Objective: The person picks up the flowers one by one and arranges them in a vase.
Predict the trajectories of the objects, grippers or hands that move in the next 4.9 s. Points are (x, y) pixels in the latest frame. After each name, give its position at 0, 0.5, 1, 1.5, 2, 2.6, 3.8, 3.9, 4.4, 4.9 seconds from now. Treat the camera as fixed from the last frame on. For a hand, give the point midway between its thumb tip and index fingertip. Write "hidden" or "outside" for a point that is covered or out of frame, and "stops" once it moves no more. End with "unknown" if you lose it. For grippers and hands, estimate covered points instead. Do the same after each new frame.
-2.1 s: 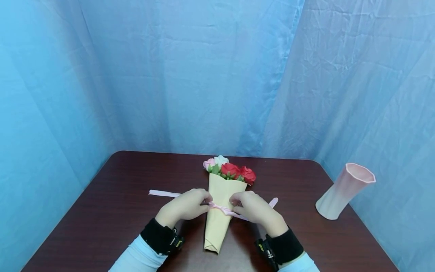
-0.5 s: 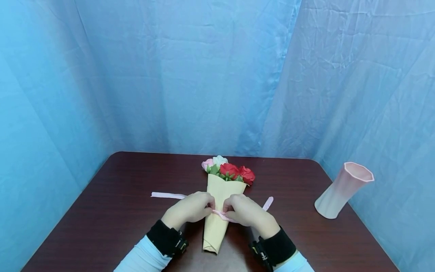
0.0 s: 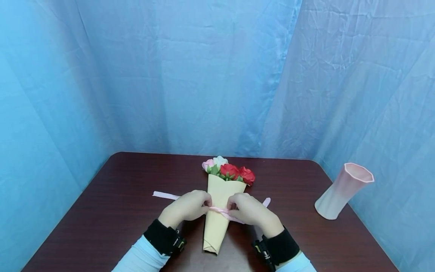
left hand: (210, 209) (212, 212) (211, 208) (210, 213) (209, 209) (211, 206) (208, 200) (207, 200) (205, 196) (199, 190)
right hand: (229, 212) (227, 215) (229, 212) (228, 210) (227, 215) (232, 213) (237, 208) (237, 207) (236, 201) (239, 200)

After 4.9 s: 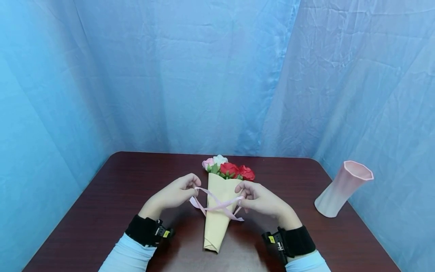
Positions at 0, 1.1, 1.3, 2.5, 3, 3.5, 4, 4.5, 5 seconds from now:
pink ribbon: (223, 206) (223, 203) (227, 201) (233, 219) stops
left hand: (199, 189) (185, 182) (180, 181) (144, 178) (131, 182) (122, 190) (116, 195) (113, 194) (122, 184)
right hand: (239, 198) (248, 193) (251, 191) (276, 184) (292, 190) (304, 202) (313, 209) (322, 211) (325, 204)

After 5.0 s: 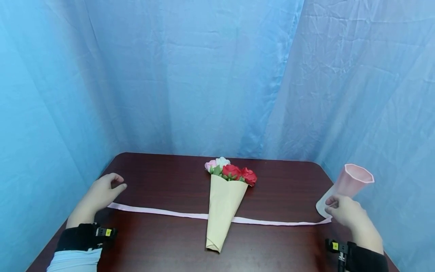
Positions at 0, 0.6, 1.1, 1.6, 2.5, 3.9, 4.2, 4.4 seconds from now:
left hand: (127, 183) (144, 169) (163, 166) (179, 167) (201, 176) (216, 190) stops
right hand: (326, 206) (311, 181) (291, 169) (276, 166) (251, 179) (241, 195) stops

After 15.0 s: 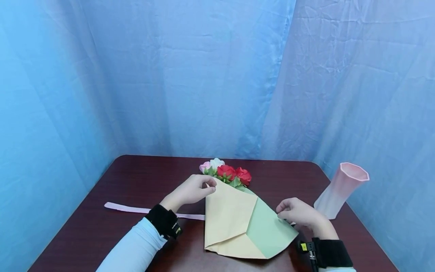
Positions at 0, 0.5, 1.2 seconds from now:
left hand: (217, 188) (214, 184) (225, 178)

